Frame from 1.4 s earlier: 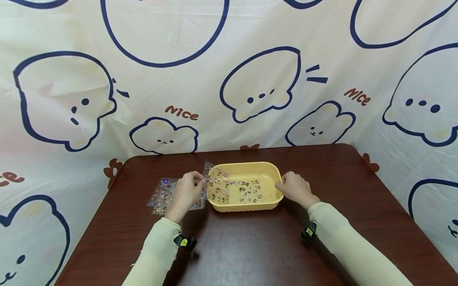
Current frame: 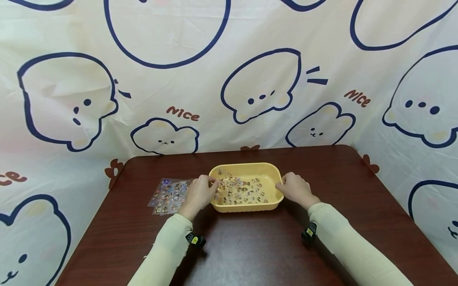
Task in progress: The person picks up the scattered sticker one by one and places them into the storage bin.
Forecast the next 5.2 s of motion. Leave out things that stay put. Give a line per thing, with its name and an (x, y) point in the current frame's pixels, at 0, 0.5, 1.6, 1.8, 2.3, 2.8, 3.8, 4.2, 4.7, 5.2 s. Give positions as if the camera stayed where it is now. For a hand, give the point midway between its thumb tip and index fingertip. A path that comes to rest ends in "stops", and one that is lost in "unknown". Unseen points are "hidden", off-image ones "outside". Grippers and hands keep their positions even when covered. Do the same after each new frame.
clear sticker sheet: (230, 188) (232, 189) (245, 191) stops
left hand: (214, 181) (213, 182) (210, 178) (208, 178) (202, 179) (199, 181) (191, 185) (189, 186) (183, 186) (177, 188)

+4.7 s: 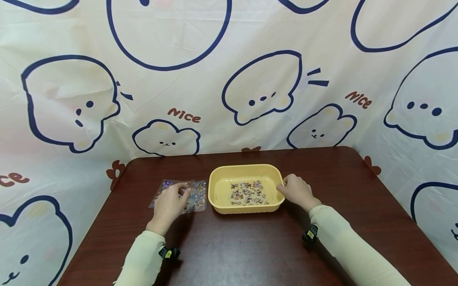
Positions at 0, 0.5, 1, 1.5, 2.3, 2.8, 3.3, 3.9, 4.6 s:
left hand: (184, 187) (178, 189) (172, 190) (170, 195) (166, 195) (171, 195) (176, 198) (169, 196) (169, 199)

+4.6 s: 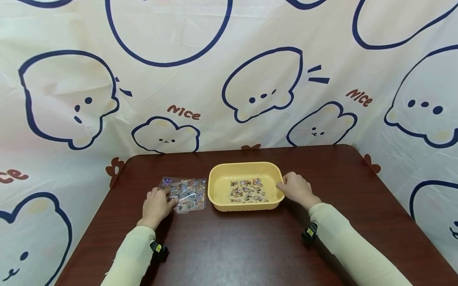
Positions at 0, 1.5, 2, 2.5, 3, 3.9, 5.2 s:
clear sticker sheet: (186, 195) (182, 196) (178, 198) (176, 198) (176, 196) (173, 193) (172, 184)
left hand: (168, 196) (161, 192) (161, 196) (159, 195) (159, 193) (157, 189) (155, 181)

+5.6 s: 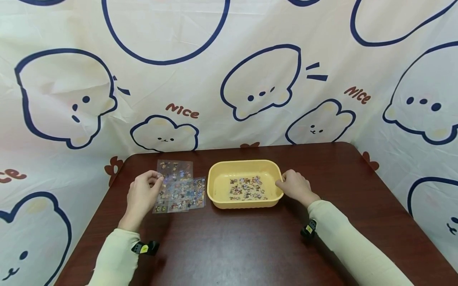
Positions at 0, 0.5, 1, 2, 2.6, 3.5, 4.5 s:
clear sticker sheet: (175, 180) (181, 177) (190, 175) (198, 173) (213, 175) (229, 178) (239, 185)
left hand: (157, 177) (164, 175) (174, 172) (183, 172) (198, 172) (216, 175) (223, 181)

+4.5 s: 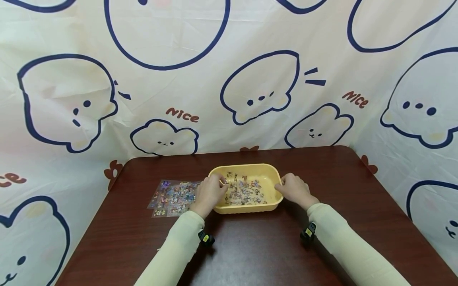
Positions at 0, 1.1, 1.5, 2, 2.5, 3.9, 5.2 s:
clear sticker sheet: (238, 188) (247, 193) stops
left hand: (223, 184) (223, 179) (216, 179) (209, 180) (205, 181) (188, 185) (166, 191)

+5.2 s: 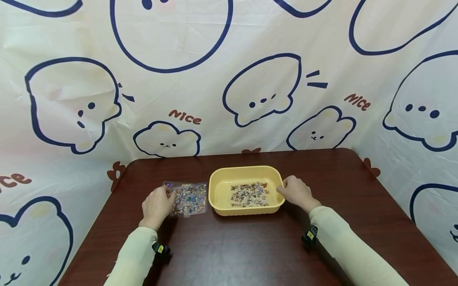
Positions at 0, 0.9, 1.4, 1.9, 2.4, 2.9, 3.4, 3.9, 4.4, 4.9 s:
clear sticker sheet: (189, 199) (189, 199) (187, 198) (185, 199) (181, 197) stops
left hand: (168, 193) (158, 200) (158, 201) (165, 198) (165, 198) (163, 198) (160, 198) (160, 196) (163, 198) (165, 198)

